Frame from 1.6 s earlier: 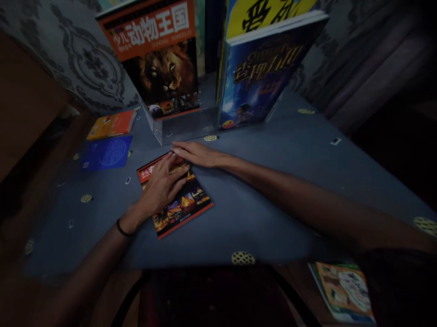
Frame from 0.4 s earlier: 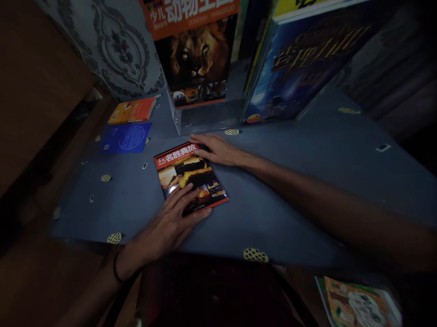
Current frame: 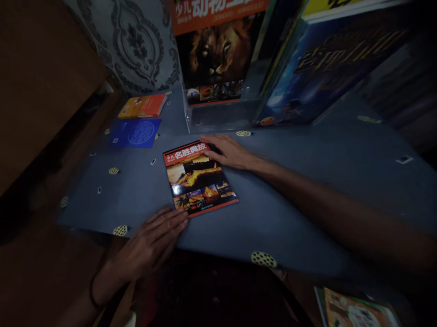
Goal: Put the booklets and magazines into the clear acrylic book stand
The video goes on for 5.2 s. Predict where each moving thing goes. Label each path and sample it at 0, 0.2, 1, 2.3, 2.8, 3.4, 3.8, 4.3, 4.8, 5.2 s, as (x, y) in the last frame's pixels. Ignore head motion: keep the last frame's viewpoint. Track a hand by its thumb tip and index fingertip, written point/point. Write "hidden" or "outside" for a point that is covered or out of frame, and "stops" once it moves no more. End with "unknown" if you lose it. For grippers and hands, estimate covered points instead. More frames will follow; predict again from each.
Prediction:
left hand: (173, 236)/(191, 220) (172, 236)/(187, 221) (173, 231)/(187, 222) (173, 170)/(177, 158) (177, 172)/(178, 157) (227, 204)/(238, 184) (217, 229)/(235, 212) (179, 195)/(178, 170) (180, 186)/(176, 166) (171, 169)/(169, 161)
right hand: (204, 152)/(197, 139) (197, 162)/(190, 152) (191, 181)/(184, 161) (181, 171)/(179, 150) (196, 151)/(187, 145) (194, 151)/(187, 145) (194, 153)/(188, 145) (173, 210)/(166, 181) (206, 182)/(201, 162) (205, 183)/(201, 161)

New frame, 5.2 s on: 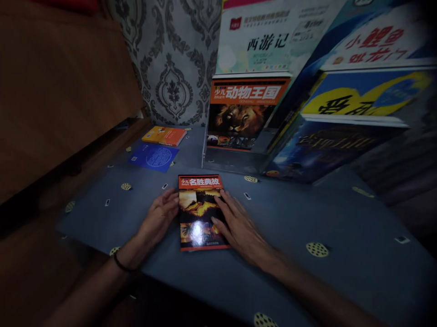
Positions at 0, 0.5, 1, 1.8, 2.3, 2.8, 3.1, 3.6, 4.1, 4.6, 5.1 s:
red and black magazine with Great Wall cover: (203, 210) (204, 203) (217, 209) (198, 221) (200, 217) (199, 218) (198, 217) (198, 217) (196, 224) (197, 225) (198, 242)
left hand: (183, 198)/(181, 189) (191, 195)/(195, 184) (179, 213)/(197, 209) (189, 224)/(201, 213) (199, 202)/(205, 188) (209, 204)/(214, 188) (212, 216)/(216, 194) (213, 260)/(221, 225) (204, 309)/(223, 268) (176, 252)/(186, 220) (170, 300)/(180, 234)
right hand: (212, 218)/(210, 196) (222, 210)/(221, 182) (239, 196)/(229, 175) (224, 228)/(203, 224) (222, 230)/(204, 224) (223, 229)/(204, 225) (228, 214)/(215, 206) (228, 213)/(215, 204) (216, 227)/(208, 217) (217, 231)/(205, 222) (226, 258)/(209, 242)

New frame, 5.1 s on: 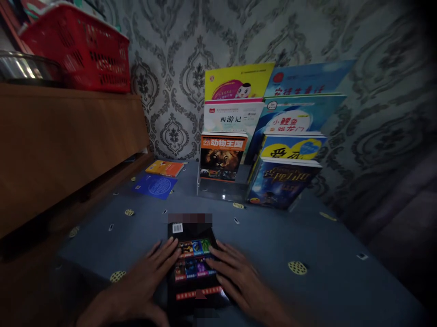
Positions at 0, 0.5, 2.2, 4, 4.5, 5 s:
red and black magazine with Great Wall cover: (195, 262) (200, 286) (194, 212) (202, 212) (203, 205) (219, 148)
left hand: outside/(179, 251) (173, 321)/(186, 279) (180, 191)/(186, 210) (173, 192)/(190, 196) (183, 187)/(189, 188) (198, 140)/(204, 144)
right hand: (219, 279)/(204, 262) outside/(218, 307) (211, 233)/(201, 223) (214, 225)/(208, 218) (218, 220)/(212, 215) (234, 162)/(233, 156)

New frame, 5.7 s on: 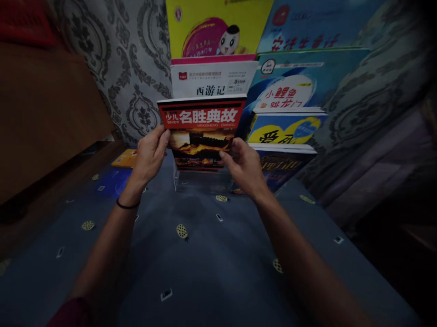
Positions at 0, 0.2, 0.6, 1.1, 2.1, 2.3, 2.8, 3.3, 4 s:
red and black magazine with Great Wall cover: (201, 138) (199, 146) (198, 154) (200, 158) (198, 169) (198, 167) (198, 168) (199, 166) (199, 169)
thin blue booklet: (113, 184) (113, 184) (113, 184) (113, 184) (113, 184) (113, 184) (113, 184) (113, 184) (122, 200)
left hand: (171, 130)/(172, 141) (171, 139)/(173, 148) (172, 147)/(173, 156) (175, 151)/(176, 160) (177, 159)/(175, 163) stops
right hand: (217, 151)/(216, 145) (213, 158)/(211, 150) (215, 165)/(211, 157) (219, 166)/(217, 163) (218, 170)/(218, 164) (219, 170)/(217, 166) (217, 166)/(217, 173) (211, 164)/(208, 170) (199, 173)/(195, 167)

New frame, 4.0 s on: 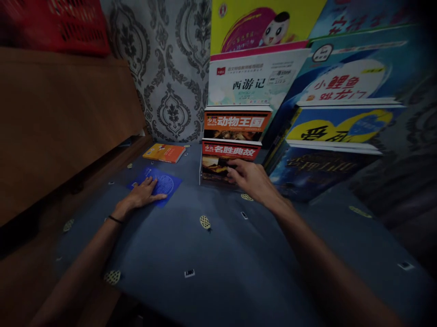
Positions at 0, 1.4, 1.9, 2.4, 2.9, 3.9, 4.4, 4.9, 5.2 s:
thin blue booklet: (154, 186) (175, 267) (193, 261) (187, 260) (186, 254) (209, 239) (207, 235) (213, 240) (208, 243)
left hand: (166, 194)/(157, 179) (148, 285)/(161, 279) (162, 215)/(167, 219) (159, 230)/(158, 212) (198, 242)/(209, 226) (172, 231)/(172, 223) (179, 227)/(186, 213) (187, 228)/(194, 216) (222, 261)/(236, 252)
right hand: (227, 169)/(223, 163) (193, 259)/(180, 254) (218, 230)/(216, 238) (206, 259)/(197, 257) (187, 322)/(175, 321) (214, 279)/(198, 271) (179, 252)/(184, 220) (235, 243)/(224, 222) (238, 242)/(225, 223)

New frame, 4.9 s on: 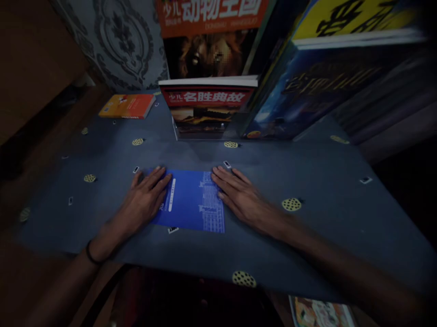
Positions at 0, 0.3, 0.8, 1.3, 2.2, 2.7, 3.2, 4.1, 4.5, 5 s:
thin blue booklet: (189, 200) (183, 200) (185, 200) (182, 200) (184, 199) (181, 201) (180, 199) (182, 199) (183, 202) (180, 210)
left hand: (167, 189)/(174, 175) (207, 211)/(220, 200) (172, 236)/(189, 223) (141, 229)/(155, 213) (165, 207)/(170, 183) (133, 246)/(144, 223) (143, 189)/(157, 175) (155, 188)/(160, 174) (156, 178)/(159, 170) (153, 185)/(160, 180)
right hand: (219, 193)/(207, 175) (221, 191)/(207, 176) (220, 190)/(208, 177) (203, 200)/(191, 187) (183, 198)/(174, 180) (174, 199)/(168, 182) (153, 207)/(142, 198) (199, 202)/(196, 180) (202, 200)/(194, 182) (200, 205)/(190, 191)

